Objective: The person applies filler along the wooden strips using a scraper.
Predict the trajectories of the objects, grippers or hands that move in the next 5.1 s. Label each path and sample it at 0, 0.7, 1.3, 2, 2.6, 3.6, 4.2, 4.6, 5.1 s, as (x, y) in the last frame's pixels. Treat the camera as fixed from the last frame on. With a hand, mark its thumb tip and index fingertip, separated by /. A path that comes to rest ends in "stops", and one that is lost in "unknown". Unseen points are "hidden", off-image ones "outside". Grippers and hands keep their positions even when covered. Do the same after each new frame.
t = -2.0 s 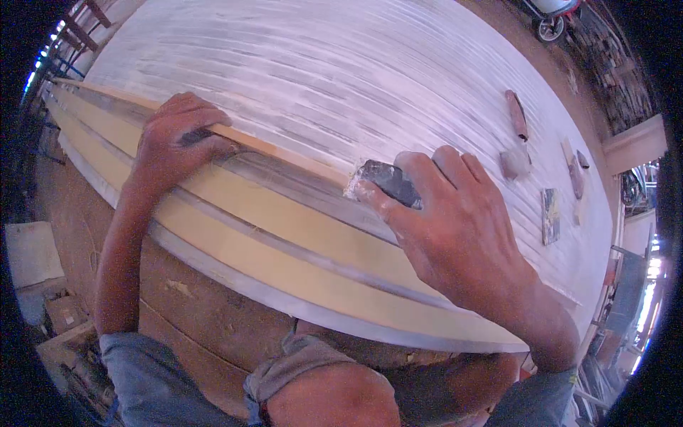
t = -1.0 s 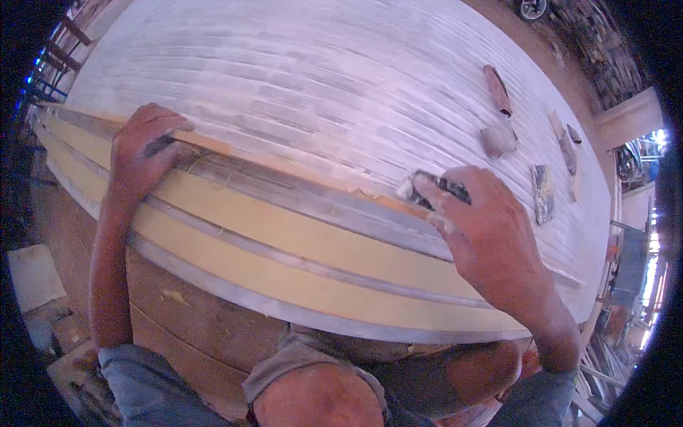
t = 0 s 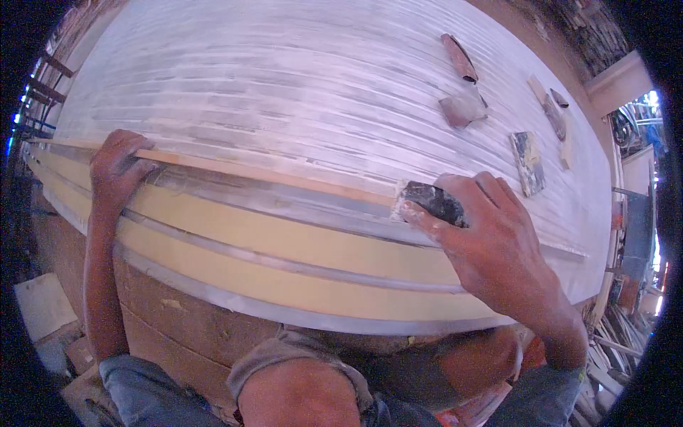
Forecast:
small black scraper: (427, 203) (393, 174) (420, 194) (437, 205) (441, 198) (468, 217) (473, 211) (541, 225) (575, 296)
long orange wooden strip: (280, 178) (266, 176) (289, 180) (295, 183) (296, 183) (312, 189) (309, 190) (310, 186) (467, 196)
left hand: (144, 167)/(143, 144) (143, 169)/(142, 144) (141, 165)/(142, 143) (135, 168)/(138, 145) (136, 168)/(139, 144) (129, 166)/(134, 145) (126, 168)/(128, 145) (126, 160)/(129, 141) (271, 164)/(271, 144)
right hand: (449, 239)/(416, 208) (423, 207)/(389, 171) (443, 229)/(411, 204) (456, 239)/(430, 200) (460, 230)/(428, 206) (482, 251)/(465, 217) (487, 244)/(462, 217) (536, 255)/(528, 232) (568, 308)/(578, 289)

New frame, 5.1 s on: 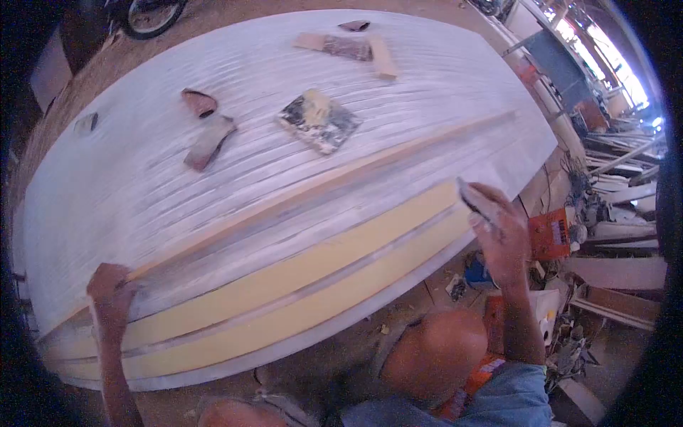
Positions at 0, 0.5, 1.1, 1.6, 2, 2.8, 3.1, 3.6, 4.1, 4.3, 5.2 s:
small black scraper: (472, 199) (493, 231) (495, 238) (494, 234) (487, 220) (446, 204) (395, 248) (392, 235) (442, 217) (422, 233) (484, 273)
long orange wooden strip: (237, 218) (281, 214) (269, 208) stops
shorter yellow-faced wooden strip: (245, 291) (245, 291) (245, 291) (255, 281) (271, 287) (267, 292) (269, 292) (270, 294) (266, 293) (267, 290) (267, 245)
left hand: (132, 285)/(123, 274) (199, 262)/(183, 234) (178, 306)/(170, 271) (186, 338)/(186, 307) (258, 315)/(274, 283) (128, 342)/(120, 329) (129, 342)/(122, 328) (128, 342)/(123, 329) (124, 342)/(119, 327) (125, 343)/(119, 328) (127, 326)/(122, 310)
right hand: (475, 217)/(470, 189) (492, 246)/(491, 223) (493, 251)/(492, 231) (491, 247)/(489, 227) (490, 237)/(488, 213) (463, 222)/(441, 202) (428, 256)/(394, 250) (420, 251)/(386, 247) (456, 235)/(437, 221) (443, 246)/(412, 237) (485, 284)/(484, 269)

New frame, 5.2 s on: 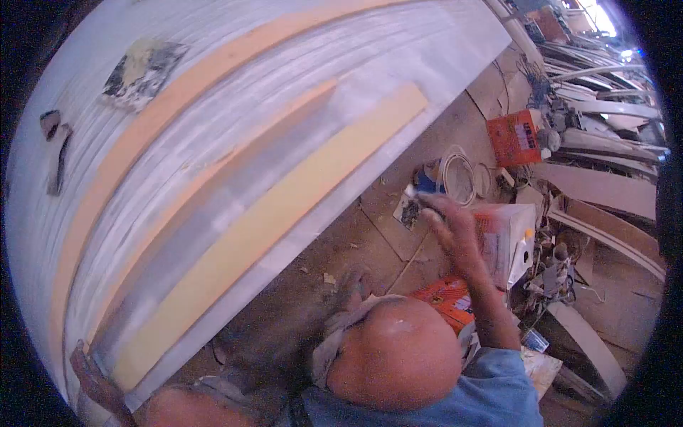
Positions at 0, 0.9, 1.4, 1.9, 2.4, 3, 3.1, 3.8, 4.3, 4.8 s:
small black scraper: (422, 201) (413, 212) (412, 211) (410, 208) (430, 199) outside outside hidden outside (96, 317)
shorter yellow-faced wooden strip: (160, 227) (164, 178) (181, 210) (136, 264) (136, 264) (136, 264) (136, 264) (136, 264) (124, 292) (112, 323)
square filler-smeared mixing plate: (143, 74) (143, 74) (143, 74) (143, 74) (154, 73) outside outside (112, 108) stops
left hand: (88, 357)/(81, 344) (90, 336)/(73, 327) (96, 343)/(85, 330) (89, 306)/(63, 280) (139, 109)/(105, 98) unknown
right hand: (426, 216)/(422, 195) (407, 224)/(417, 204) (407, 228)/(416, 204) (408, 219)/(410, 206) (422, 214)/(427, 198) outside outside unknown

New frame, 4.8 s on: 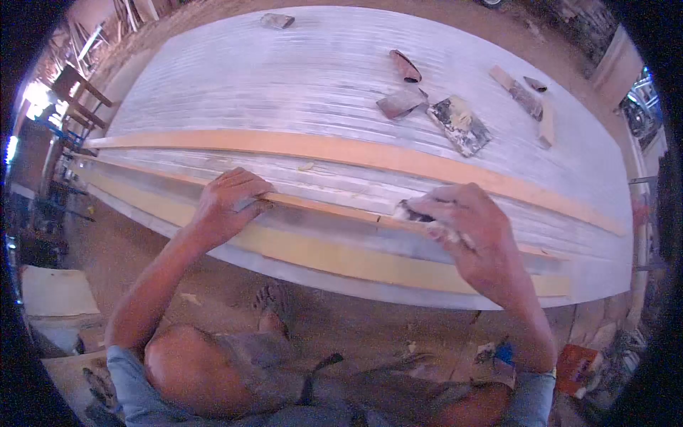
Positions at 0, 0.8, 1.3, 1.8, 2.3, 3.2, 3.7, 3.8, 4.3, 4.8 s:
small black scraper: (414, 211) (442, 208) (544, 280) (537, 263) (523, 271) (540, 266) (233, 162) (198, 162) (175, 167) (160, 161)
shorter yellow-faced wooden strip: (336, 210) (305, 205) (370, 201) (388, 210) (386, 208) (281, 192) (183, 175) (183, 174) (165, 169) (162, 171)
left hand: (262, 208)/(264, 186) (235, 197)/(236, 182) (387, 220)/(387, 206) (406, 226)/(410, 212) (407, 226)/(410, 210) (283, 208)/(286, 180) (172, 176)/(168, 161) (171, 176)/(169, 161) (158, 175)/(159, 162) (155, 176)/(155, 162)
right hand: (432, 237)/(420, 207) (441, 237)/(433, 192) (535, 288)/(549, 264) (532, 272)/(543, 250) (516, 275)/(527, 251) (533, 274)/(533, 243) (238, 180)/(229, 156) (205, 175)/(195, 158) (183, 172)/(175, 164) (171, 173)/(161, 166)

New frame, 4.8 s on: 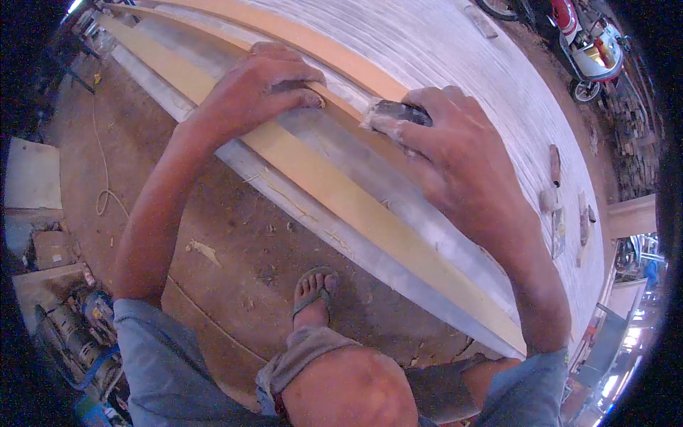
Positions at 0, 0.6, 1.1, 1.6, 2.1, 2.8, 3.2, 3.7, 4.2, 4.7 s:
small black scraper: (395, 115) (466, 190) (447, 150) (444, 160) (498, 221) (511, 245) (495, 223) (521, 261) (526, 278) (527, 267)
shorter yellow-faced wooden strip: (347, 111) (382, 140) (369, 128) (370, 132) (394, 161) (400, 178) (398, 177) (397, 185) (397, 195) (396, 194)
left hand: (304, 101)/(312, 77) (302, 99)/(306, 74) (303, 100)/(309, 76) (303, 99)/(307, 77) (297, 99)/(309, 78) (290, 101)/(307, 78) (289, 99)/(306, 76) (277, 97)/(293, 76) (261, 91)/(281, 71) (255, 90)/(271, 68)
right hand: (415, 155)/(392, 123) (481, 215)/(467, 186) (459, 188)/(442, 155) (459, 196)/(439, 171) (503, 254)/(493, 229) (517, 269)/(512, 243) (498, 259)/(492, 231) (521, 288)/(519, 264) (527, 299)/(529, 279) (525, 292)/(524, 273)

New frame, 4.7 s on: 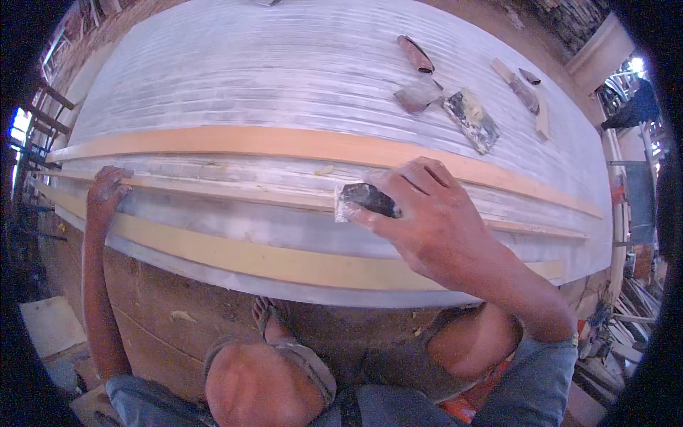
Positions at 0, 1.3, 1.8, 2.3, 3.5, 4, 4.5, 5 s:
small black scraper: (365, 201) (478, 200) (462, 214) (515, 223) (514, 224) (598, 262) (584, 258) (581, 257)
shorter yellow-faced wooden strip: (277, 195) (295, 200) (300, 201) (301, 201) (301, 202) (361, 222) (358, 216) (364, 216)
left hand: (122, 194)/(123, 174) (117, 192)/(119, 176) (117, 191)/(117, 175) (112, 188)/(111, 174) (112, 189)/(115, 174) (112, 184)/(114, 169) (111, 183)/(113, 169) (109, 190)/(111, 177)
right hand: (394, 232)/(359, 212) (492, 226)/(475, 200) (478, 238)/(454, 222) (524, 246)/(510, 229) (521, 245)/(508, 227) (591, 260)/(599, 247) (581, 259)/(588, 252) (588, 255)/(582, 253)

